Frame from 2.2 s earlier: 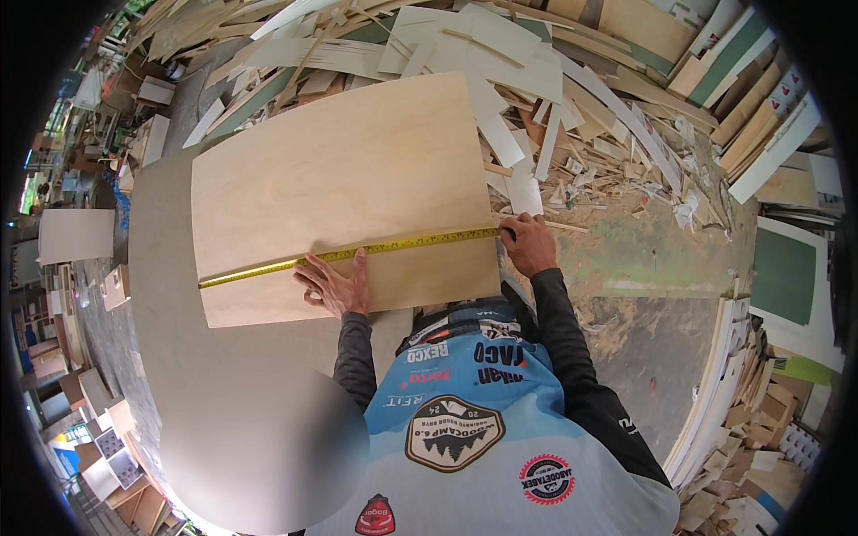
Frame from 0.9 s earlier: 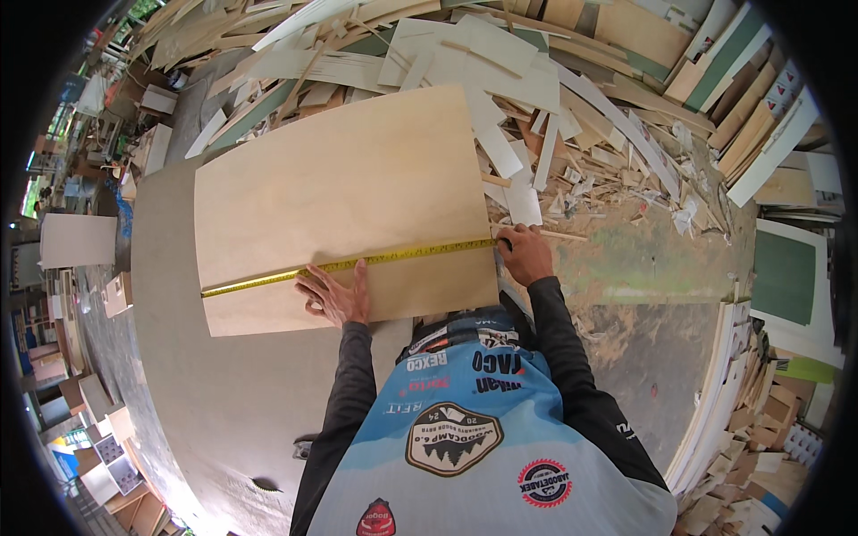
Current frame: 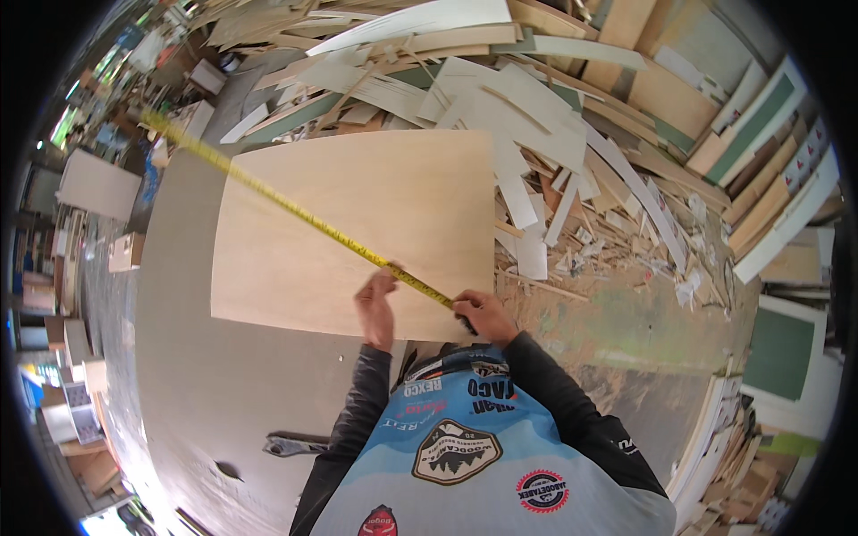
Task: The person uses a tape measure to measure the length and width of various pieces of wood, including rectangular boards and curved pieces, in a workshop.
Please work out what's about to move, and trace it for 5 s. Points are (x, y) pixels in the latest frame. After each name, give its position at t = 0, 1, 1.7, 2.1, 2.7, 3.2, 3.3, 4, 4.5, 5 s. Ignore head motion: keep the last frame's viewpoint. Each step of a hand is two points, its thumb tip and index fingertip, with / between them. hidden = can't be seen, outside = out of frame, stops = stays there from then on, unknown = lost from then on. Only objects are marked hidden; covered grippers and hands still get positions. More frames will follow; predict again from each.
yellow tape measure with black case: (351, 244) (449, 270) (455, 272) (461, 272) stops
left hand: (385, 273)/(394, 268) (439, 382)/(447, 390) (450, 388)/(457, 395) (454, 389)/(462, 394) (458, 388)/(465, 393) (463, 388)/(467, 391) (462, 387)/(468, 391) (464, 384)/(469, 393) stops
right hand: (456, 306)/(452, 310) (486, 251)/(486, 251) (482, 205)/(481, 184) (466, 220)/(460, 189) (469, 208)/(462, 182) (466, 169)/(459, 152) (467, 154)/(460, 134) (461, 137)/(464, 126) stops

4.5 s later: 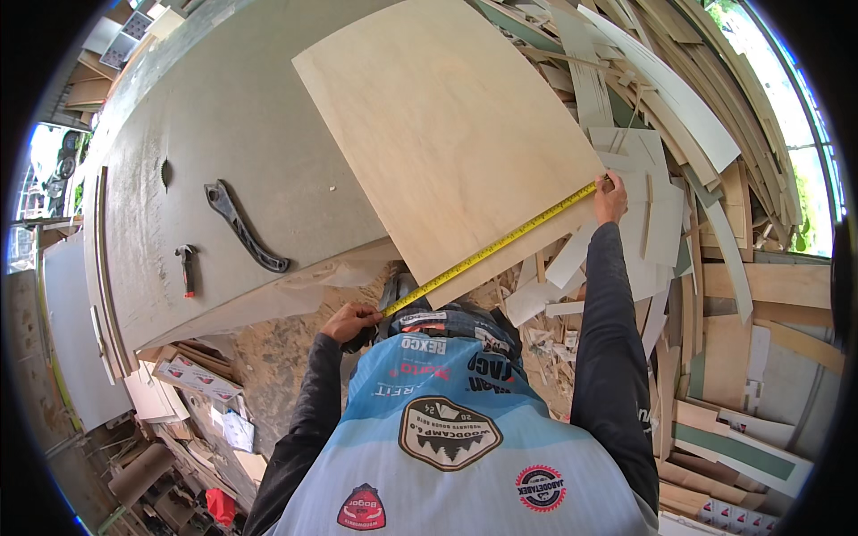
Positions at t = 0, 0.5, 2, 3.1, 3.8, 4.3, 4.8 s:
yellow tape measure with black case: (483, 253) (481, 254) (482, 252) (480, 250) (496, 240) stops
left hand: (380, 317)/(376, 326) (377, 316)/(374, 327) (379, 311)/(378, 321) (377, 308)/(375, 318) (406, 288)/(406, 290) (411, 285)/(415, 291) (412, 285)/(416, 293)
right hand: (598, 178)/(607, 172) (598, 179)/(605, 174) (606, 178)/(610, 177) (605, 180)/(608, 179) (605, 180)/(609, 178) (605, 180)/(609, 177) (501, 233)/(509, 215)

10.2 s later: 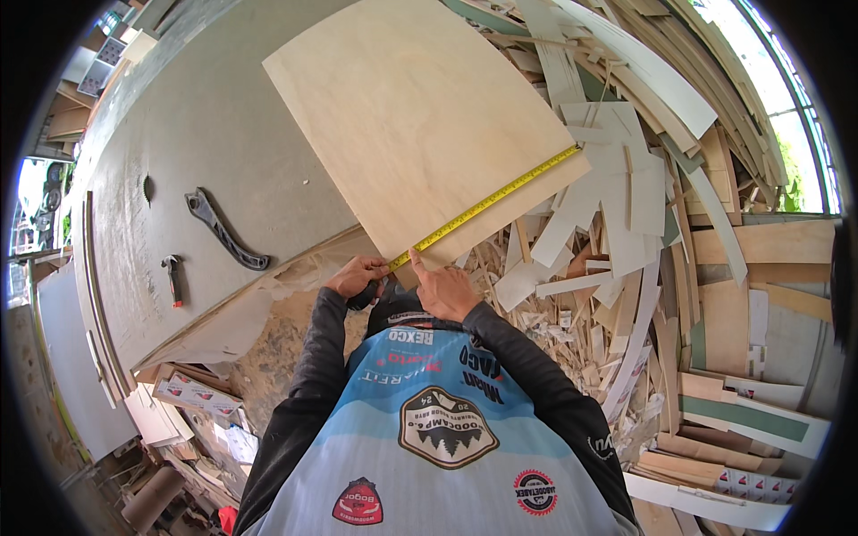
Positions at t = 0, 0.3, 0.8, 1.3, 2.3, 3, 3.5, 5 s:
left hand: (387, 268)/(392, 279) (389, 269)/(393, 280) (397, 273)/(401, 283) (390, 279)/(394, 285) (386, 280)/(390, 284) (388, 278)/(389, 286) (387, 277)/(390, 284) (395, 267)/(386, 295)
right hand: (423, 290)/(418, 249) (425, 283)/(418, 251) (506, 222)/(502, 207) (577, 146)/(579, 146) (570, 149)/(576, 149) stops

